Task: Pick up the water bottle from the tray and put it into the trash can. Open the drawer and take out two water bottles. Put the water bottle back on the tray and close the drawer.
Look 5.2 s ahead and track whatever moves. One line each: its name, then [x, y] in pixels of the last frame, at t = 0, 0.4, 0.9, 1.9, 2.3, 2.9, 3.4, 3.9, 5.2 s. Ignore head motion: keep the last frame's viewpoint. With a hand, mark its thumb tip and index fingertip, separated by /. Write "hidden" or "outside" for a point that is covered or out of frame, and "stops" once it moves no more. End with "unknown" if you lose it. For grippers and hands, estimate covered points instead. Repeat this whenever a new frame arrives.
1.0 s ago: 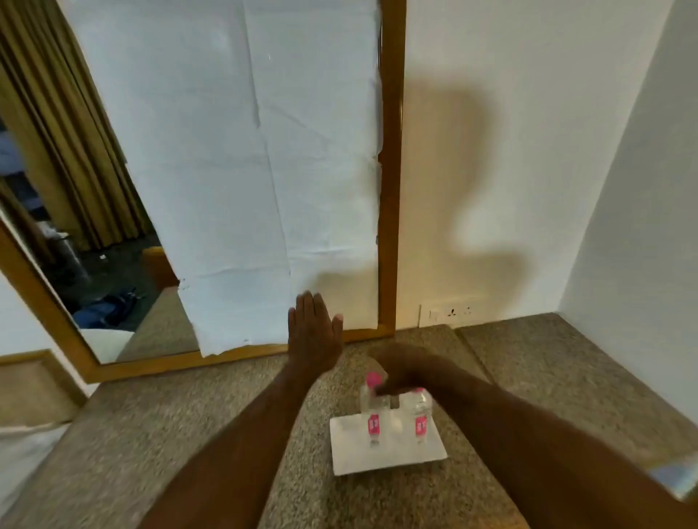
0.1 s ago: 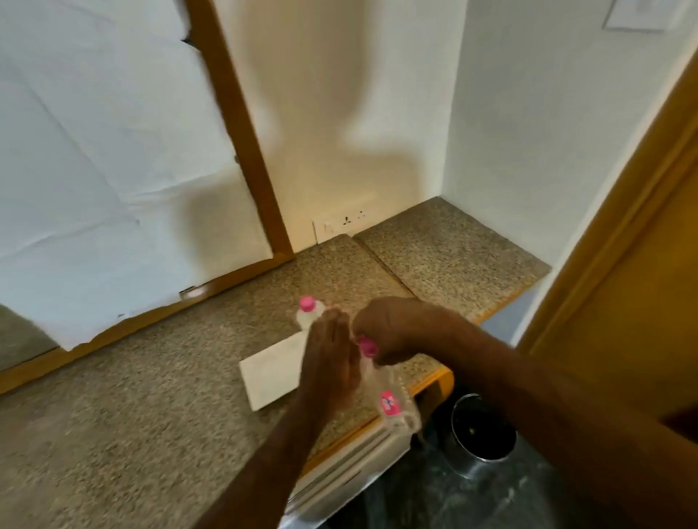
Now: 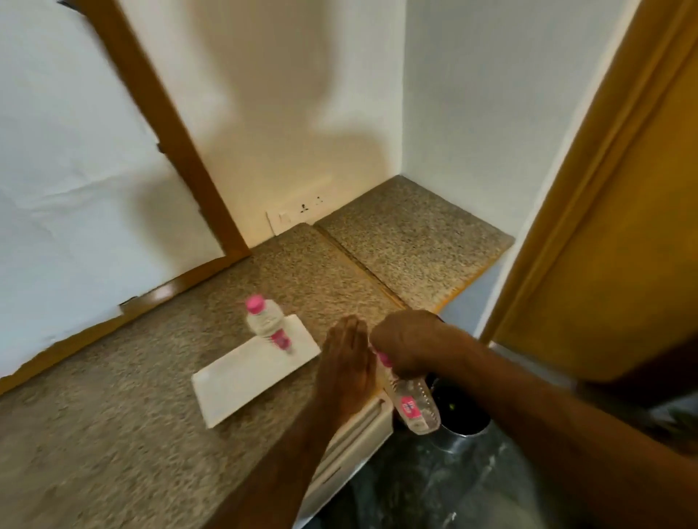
clear water bottle with pink cap: [409, 397] [449, 380] [435, 399] hidden hidden hidden hidden hidden hidden
white mini fridge door: [347, 458] [347, 458] [347, 458] [331, 452] [335, 464] [403, 509] [459, 460] [467, 456] [457, 483]
clear water bottle with pink cap: hidden hidden hidden hidden hidden [380, 462] [410, 452] hidden [365, 528]
left hand: [369, 351]/[363, 329] [404, 319]/[387, 303] [396, 315]/[380, 300] [296, 527]/[282, 507] outside/[293, 515] outside/[357, 522] [404, 468]/[409, 447] [407, 451]/[407, 447] outside
right hand: [393, 359]/[391, 355] [458, 383]/[456, 371] [449, 419]/[445, 412] [320, 502]/[311, 473] [328, 510]/[318, 485] outside/[414, 527] [486, 492]/[486, 471] [416, 480]/[416, 456] [450, 441]/[428, 436]

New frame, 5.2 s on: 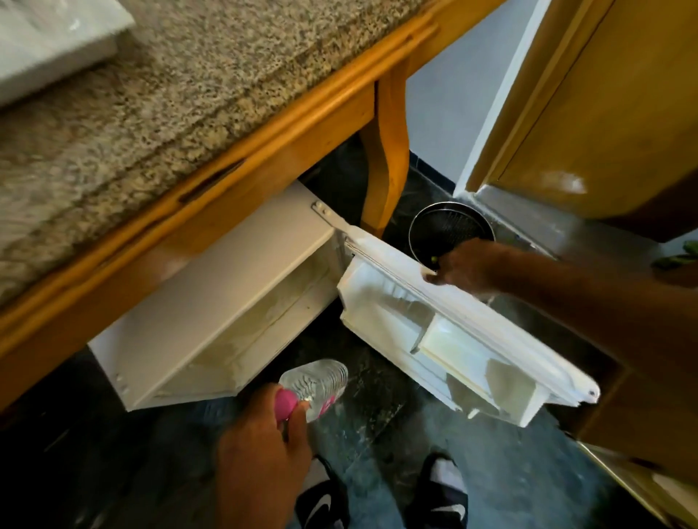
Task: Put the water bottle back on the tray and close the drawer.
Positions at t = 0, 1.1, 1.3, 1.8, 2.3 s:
white mini fridge door: [458, 325] [268, 321] [235, 355] [235, 355] hidden
clear water bottle with pink cap: [312, 389] [164, 366] [120, 404] hidden hidden
clear water bottle with pink cap: hidden [294, 349] [246, 357] hidden hidden
left hand: [309, 419]/[286, 403] [168, 371]/[149, 365] [105, 384]/[81, 383] unknown
right hand: [451, 272]/[417, 271] [289, 324]/[277, 295] [266, 334]/[247, 311] unknown

